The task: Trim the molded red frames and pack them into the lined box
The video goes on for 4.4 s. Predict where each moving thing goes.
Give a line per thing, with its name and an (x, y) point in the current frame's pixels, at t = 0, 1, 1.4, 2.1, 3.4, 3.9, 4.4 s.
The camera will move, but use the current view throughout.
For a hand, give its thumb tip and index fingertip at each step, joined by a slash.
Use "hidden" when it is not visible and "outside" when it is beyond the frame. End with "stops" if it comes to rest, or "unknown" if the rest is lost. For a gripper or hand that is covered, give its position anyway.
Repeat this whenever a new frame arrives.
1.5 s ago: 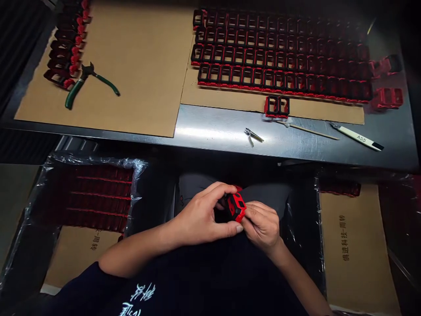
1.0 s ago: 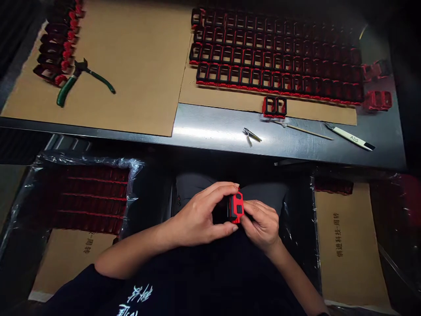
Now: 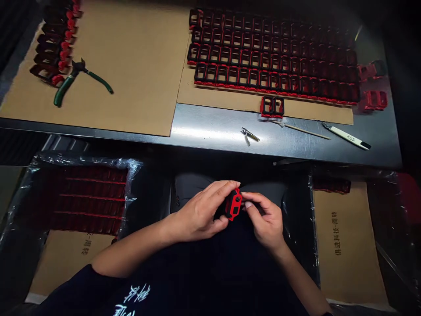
red and black molded frame: (234, 205) (236, 212) (237, 212) (219, 190) (233, 213) (233, 213) (227, 208)
metal nail clipper: (249, 135) (249, 135) (249, 135) (249, 135) (249, 222) (248, 225) (244, 208)
left hand: (223, 214)/(240, 183) (226, 220)/(246, 187) (227, 223)/(243, 184) (224, 207)/(221, 174) (231, 229)/(240, 190) (231, 237)/(241, 195) (229, 231)/(232, 190)
right hand: (245, 204)/(239, 195) (248, 218)/(239, 207) (248, 215)/(241, 207) (244, 188)/(240, 175) (242, 234)/(244, 230) (242, 235)/(240, 231) (245, 217)/(246, 214)

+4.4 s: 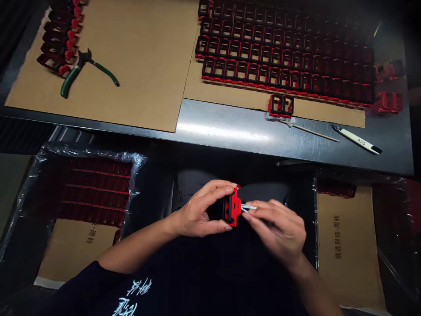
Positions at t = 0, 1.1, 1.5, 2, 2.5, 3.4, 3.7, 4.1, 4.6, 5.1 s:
red and black molded frame: (232, 207) (229, 204) (230, 205) (232, 204) (232, 204) (232, 194) (224, 198) (223, 199) (228, 200) (233, 213)
metal nail clipper: (249, 208) (249, 130) stops
left hand: (232, 230)/(237, 189) (231, 229)/(235, 185) (233, 224)/(238, 184) (234, 224)/(239, 183) (231, 220)/(236, 185) (225, 211)/(228, 182) (218, 202)/(210, 198) (215, 183)/(214, 193) (230, 222)/(227, 179) (230, 221)/(240, 192)
right hand: (249, 216)/(250, 214) (235, 222)/(222, 208) (235, 218)/(223, 209) (236, 217)/(229, 206) (235, 219)/(231, 199) (236, 205)/(236, 190) (230, 206)/(227, 189) (229, 195)/(228, 200) (230, 200)/(229, 206) (229, 213)/(231, 216)

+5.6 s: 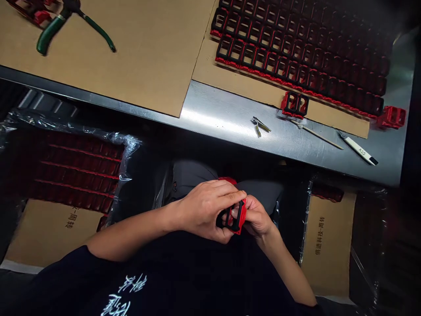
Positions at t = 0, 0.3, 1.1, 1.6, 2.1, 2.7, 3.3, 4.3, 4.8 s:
right hand: (231, 214)/(232, 219) (232, 217)/(232, 220) (232, 218)/(233, 222) (229, 219)/(227, 216) (230, 219)/(226, 216) (230, 224)/(226, 225) (229, 216)/(229, 213) (218, 185)/(225, 175) (325, 128)/(330, 118)

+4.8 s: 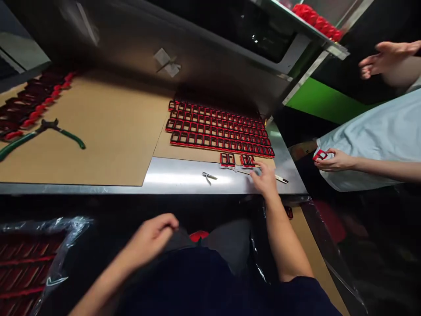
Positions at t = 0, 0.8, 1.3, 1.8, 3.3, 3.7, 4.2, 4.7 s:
red and black molded frame: (251, 161) (211, 240) (208, 241) (203, 242) (206, 241) (205, 242) (206, 246) (207, 247)
red and black molded frame: (244, 161) (184, 244) (184, 262) (184, 270) (188, 257) (190, 255) (190, 258) (190, 261)
left hand: (166, 230)/(171, 235) (200, 240)/(204, 226) (202, 262)/(196, 258) (199, 263)/(193, 264) (204, 258)/(202, 238) (211, 262)/(203, 232) (199, 262)/(207, 231) (197, 259)/(207, 231)
right hand: (252, 170)/(254, 164) (210, 248)/(203, 233) (203, 239)/(194, 229) (226, 221)/(218, 237) (210, 256)/(205, 253) (209, 255)/(205, 254) (217, 248)/(210, 241) (206, 254)/(203, 246)

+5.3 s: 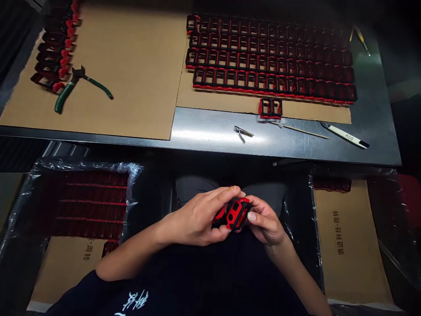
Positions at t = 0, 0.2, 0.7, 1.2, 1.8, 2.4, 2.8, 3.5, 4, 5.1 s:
metal nail clipper: (242, 133) (242, 133) (242, 133) (242, 133) (242, 133) (242, 133) (242, 133) (261, 167) (244, 226) (245, 226)
red and black molded frame: (238, 213) (239, 214) (235, 205) (229, 206) (232, 205) (236, 205) (222, 201) (227, 208) (232, 215) (232, 217)
red and black molded frame: (220, 217) (219, 214) (218, 209) (213, 209) (217, 209) (220, 209) (207, 206) (210, 211) (214, 215) (214, 218)
left hand: (227, 225)/(241, 189) (226, 223)/(242, 188) (233, 228)/(233, 189) (228, 227)/(231, 188) (228, 220)/(234, 190) (232, 219)/(235, 187) (221, 214)/(220, 184) (227, 225)/(227, 189) (231, 230)/(234, 194) (231, 235)/(236, 197)
right hand: (247, 216)/(238, 207) (245, 218)/(238, 207) (234, 216)/(232, 214) (243, 210)/(239, 198) (237, 214)/(236, 197) (240, 205)/(241, 203) (224, 201)/(228, 196) (262, 174)/(264, 163) (247, 228)/(243, 219) (243, 239)/(238, 233)

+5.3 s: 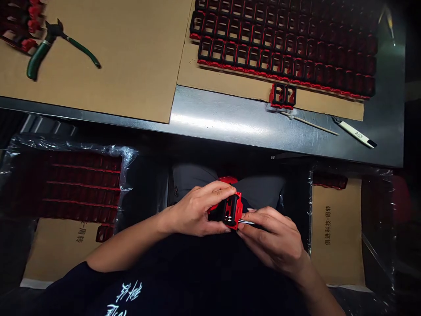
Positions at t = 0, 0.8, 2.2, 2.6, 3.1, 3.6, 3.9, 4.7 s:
metal nail clipper: (247, 222) (245, 137) (249, 123) stops
red and black molded frame: (232, 211) (211, 204) (218, 214) (221, 217) (221, 219) stops
red and black molded frame: (214, 211) (195, 208) (202, 217) hidden hidden hidden hidden hidden
left hand: (232, 227)/(239, 191) (219, 225)/(207, 187) (223, 227)/(216, 208) (223, 229)/(218, 212) (224, 231)/(217, 214) (224, 231)/(219, 214) stops
right hand: (242, 233)/(238, 226) (247, 152)/(247, 146) (225, 210)/(216, 214) (221, 212)/(215, 213) (226, 216)/(219, 220) (230, 217)/(224, 224) (227, 220)/(218, 219) (230, 216)/(223, 225)

